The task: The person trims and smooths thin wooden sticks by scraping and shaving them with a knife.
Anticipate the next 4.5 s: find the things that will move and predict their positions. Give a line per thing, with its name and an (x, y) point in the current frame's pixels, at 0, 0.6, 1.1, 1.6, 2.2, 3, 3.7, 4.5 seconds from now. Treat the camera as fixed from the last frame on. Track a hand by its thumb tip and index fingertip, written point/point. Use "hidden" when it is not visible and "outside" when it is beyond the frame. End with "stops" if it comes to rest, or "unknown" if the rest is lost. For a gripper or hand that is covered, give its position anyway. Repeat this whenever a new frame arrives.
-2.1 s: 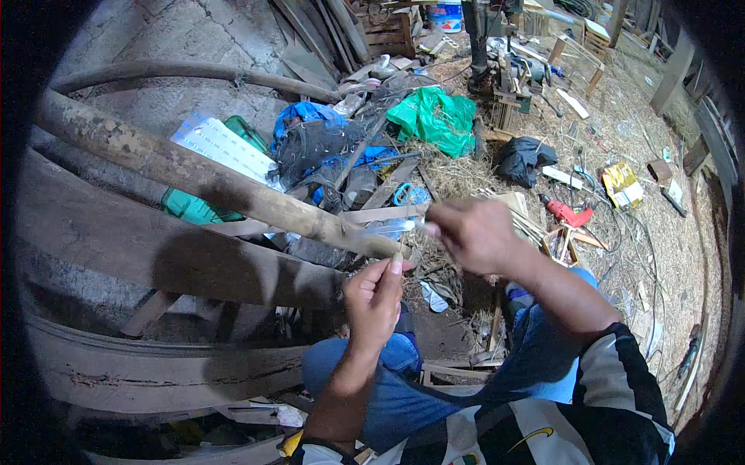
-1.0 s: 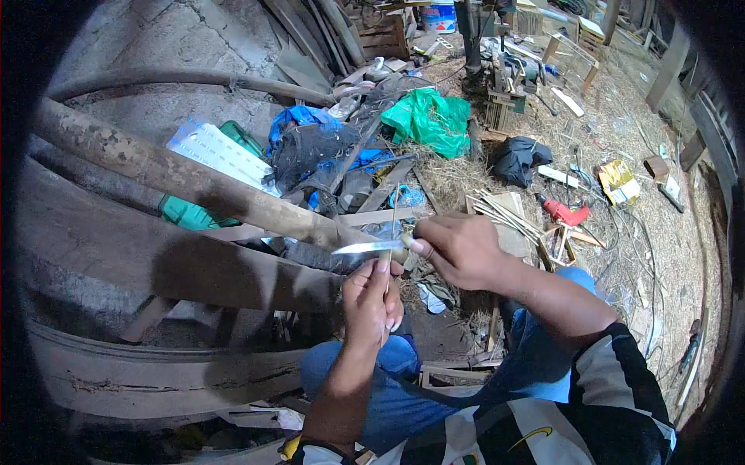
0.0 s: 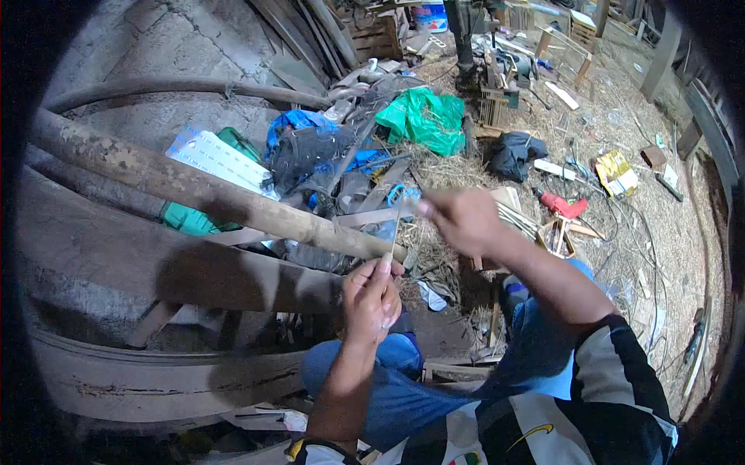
knife with dark handle: (407, 207) (431, 157) (390, 245) (401, 215) (409, 200) (431, 154) (391, 246) (415, 183)
thin wooden stick: (393, 246) (413, 248) (386, 239) (391, 241) (393, 243) (404, 249) (386, 241) (395, 247)
left hand: (383, 262)/(401, 274) (406, 262)/(418, 269) (382, 258)/(396, 260) (387, 257)/(396, 257) (388, 261)/(400, 266) (394, 265)/(410, 270) (385, 259)/(396, 261) (393, 263)/(400, 262)
right hand: (421, 208)/(433, 208) (426, 179)/(427, 185) (407, 249)/(416, 238) (417, 211)/(429, 209) (420, 202)/(433, 199) (431, 171)/(428, 186) (408, 242)/(418, 233) (426, 186)/(432, 187)

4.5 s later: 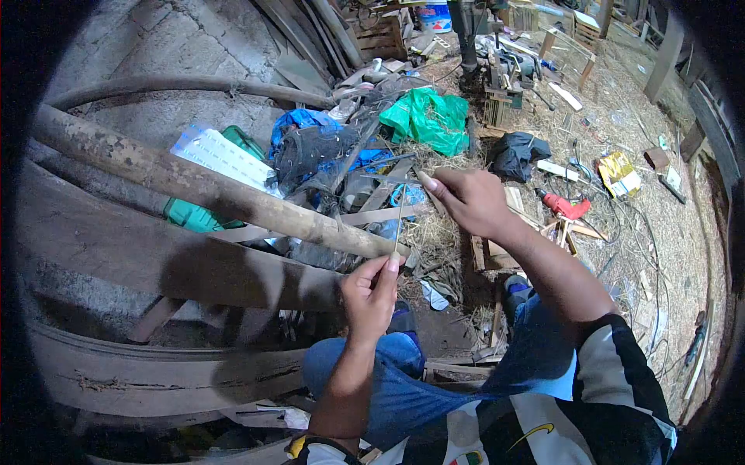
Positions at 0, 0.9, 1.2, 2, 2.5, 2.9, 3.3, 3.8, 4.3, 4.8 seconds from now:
knife with dark handle: (417, 181) (425, 178) (423, 180) (416, 187) (409, 195) (415, 199) (454, 164) (388, 244) (415, 176) (416, 173)
thin wooden stick: (397, 244) (410, 267) (408, 269) (406, 251) (409, 251) (385, 246) (323, 242) (378, 238) (390, 245) (394, 246)
left hand: (395, 260)/(402, 259) (412, 256)/(416, 258) (401, 255)/(416, 264) (405, 258)/(412, 263) (405, 257)/(415, 262) (385, 250)/(395, 257) (318, 245)/(332, 244) (369, 251)/(389, 252) (383, 257)/(399, 261) (383, 256)/(400, 262)
right hand: (428, 184)/(434, 185) (411, 208)/(415, 222) (408, 208)/(412, 221) (401, 222)/(414, 230) (403, 220)/(411, 230) (404, 225)/(412, 231) (426, 191)/(424, 203) (407, 244)/(418, 232) (425, 182)/(439, 183) (425, 180)/(431, 177)

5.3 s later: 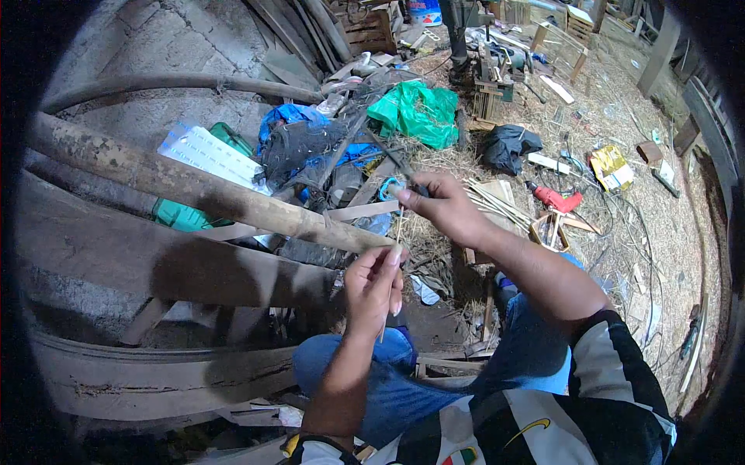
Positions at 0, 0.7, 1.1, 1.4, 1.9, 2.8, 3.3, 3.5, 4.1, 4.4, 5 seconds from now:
knife with dark handle: (403, 167) (384, 224) (383, 225) (400, 186) (382, 223) (375, 240) (386, 212) (384, 218) (385, 213) (390, 200) (402, 180)
thin wooden stick: (395, 260) (369, 260) (374, 260) (376, 260) (370, 263) (375, 262) (378, 264) (378, 264) (373, 263) stops
left hand: (393, 252)/(405, 255) (370, 247)/(376, 239) (376, 252)/(381, 246) (376, 251)/(384, 249) (371, 251)/(383, 248) (377, 252)/(384, 246) (383, 255)/(390, 247) (382, 252)/(388, 244) (378, 252)/(377, 245) stops
right hand: (400, 191)/(404, 202) (399, 225)/(409, 216) (401, 214)/(412, 208) (410, 189)/(422, 196) (394, 226)/(406, 220) (394, 231)/(408, 226) (400, 216)/(408, 211) (399, 216)/(404, 211) (397, 222)/(411, 217) (404, 206)/(414, 201) (413, 186)/(424, 186)

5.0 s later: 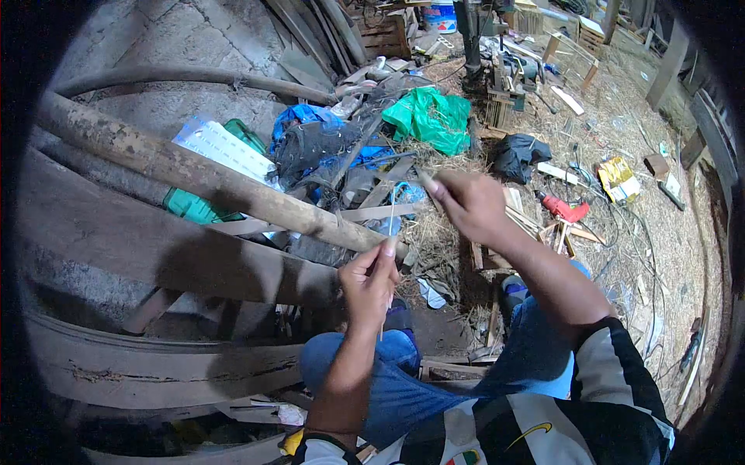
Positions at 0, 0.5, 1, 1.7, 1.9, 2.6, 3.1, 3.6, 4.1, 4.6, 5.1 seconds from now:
knife with dark handle: (419, 181) (402, 210) (394, 228) (418, 183) (397, 226) (407, 206) (397, 226) (401, 220) (397, 228) (396, 229) (419, 180)
right hand: (430, 187)/(440, 188) (419, 211)/(432, 211) (410, 228)/(420, 223) (428, 194)/(440, 196) (413, 227)/(423, 222) (421, 207)/(432, 209) (413, 226)/(423, 220) (416, 215)/(422, 210) (411, 233)/(421, 227) (410, 227)/(419, 219) (429, 183)/(435, 184)

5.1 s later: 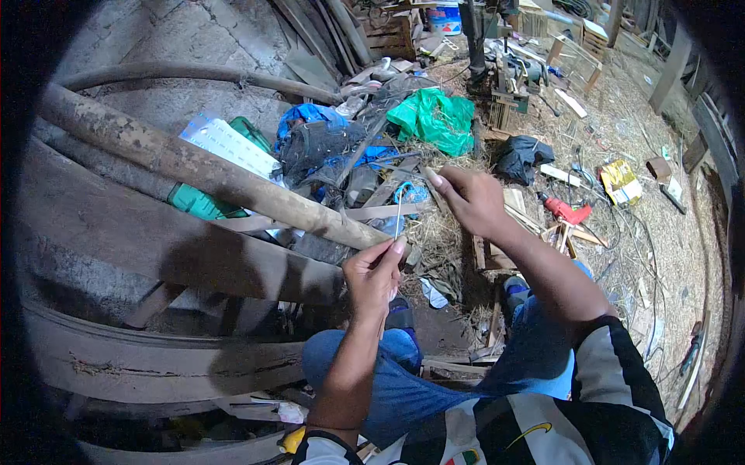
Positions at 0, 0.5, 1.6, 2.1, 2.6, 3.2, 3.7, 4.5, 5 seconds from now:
knife with dark handle: (424, 178) (403, 218) (403, 230) (409, 212) (426, 184) (429, 183) (425, 204) (412, 199) (408, 210)
thin wooden stick: (393, 256) (395, 255) (396, 257) (393, 259) (411, 258) (337, 232) (325, 237) (387, 233) (396, 232)
left hand: (400, 244)/(400, 241) (403, 243)/(402, 236) (403, 246)/(403, 240) (400, 248)/(401, 244) (421, 249)/(423, 251) (330, 232)/(334, 230) (335, 235)/(349, 232) (382, 243)/(398, 248) (392, 242)/(404, 245)
right hand: (434, 181)/(439, 183) (418, 219)/(429, 216) (414, 232)/(423, 223) (423, 213)/(432, 208) (419, 195)/(429, 201) (414, 211)/(421, 223) (416, 220)/(418, 244) (426, 212)/(432, 205) (426, 216)/(433, 209)

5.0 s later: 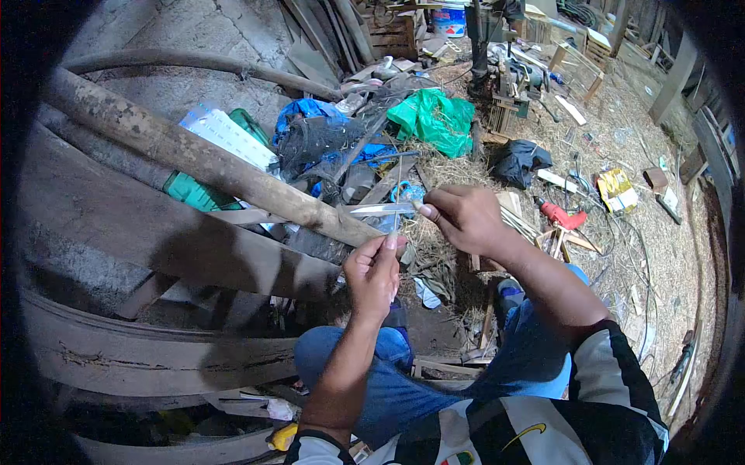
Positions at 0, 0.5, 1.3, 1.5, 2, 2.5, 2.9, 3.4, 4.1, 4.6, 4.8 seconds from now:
knife with dark handle: (409, 207) (425, 184) (415, 205) (410, 212) (421, 195) (429, 175) (405, 225) (410, 209) (414, 207) (411, 212) (410, 213)
right hand: (427, 213)/(434, 206) (437, 188)/(445, 188) (430, 205)/(438, 200) (425, 207)/(434, 204) (432, 198)/(441, 195) (440, 179)/(448, 180) (417, 231)/(427, 224) (426, 210)/(433, 207) stops

